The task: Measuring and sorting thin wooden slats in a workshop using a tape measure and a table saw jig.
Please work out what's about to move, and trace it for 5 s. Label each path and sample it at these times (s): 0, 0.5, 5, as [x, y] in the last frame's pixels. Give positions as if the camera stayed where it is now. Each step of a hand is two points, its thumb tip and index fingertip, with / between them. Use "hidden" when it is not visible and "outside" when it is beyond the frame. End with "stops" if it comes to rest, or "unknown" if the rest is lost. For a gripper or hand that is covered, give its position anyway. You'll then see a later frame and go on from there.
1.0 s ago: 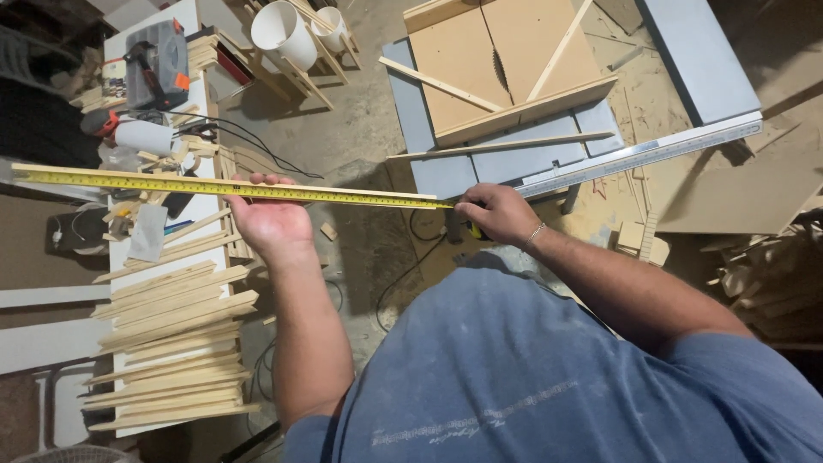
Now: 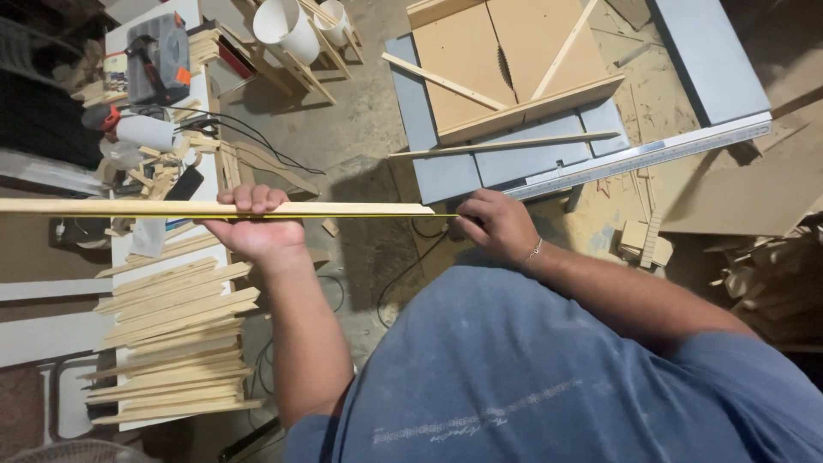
yellow tape measure: [257, 216] [352, 228] hidden
thin wooden slat: [206, 207] [251, 196] hidden
left hand: [204, 210]/[232, 206] [262, 207]/[281, 201] [238, 382]/[247, 386]
right hand: [456, 220]/[460, 215] [458, 237]/[465, 239] unknown

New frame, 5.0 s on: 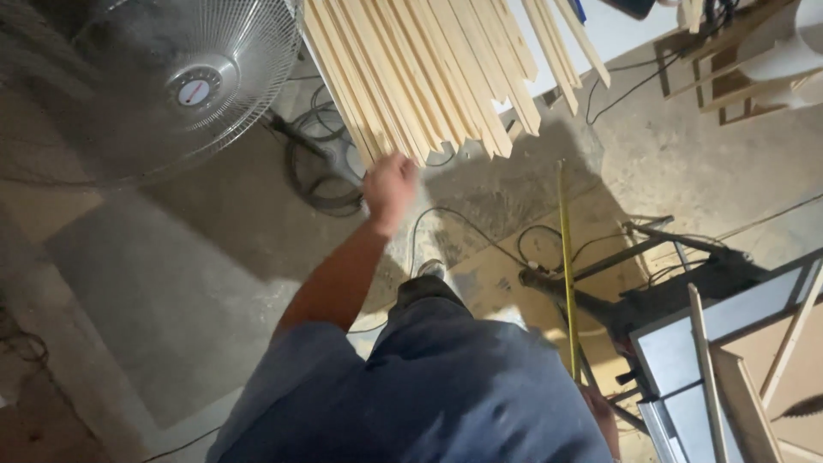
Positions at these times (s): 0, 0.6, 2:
yellow tape measure: hidden [593, 280] [711, 327]
thin wooden slat: [338, 93] [338, 91] [814, 362]
left hand: [415, 163]/[409, 171] [368, 103]/[361, 104] [763, 356]/[800, 345]

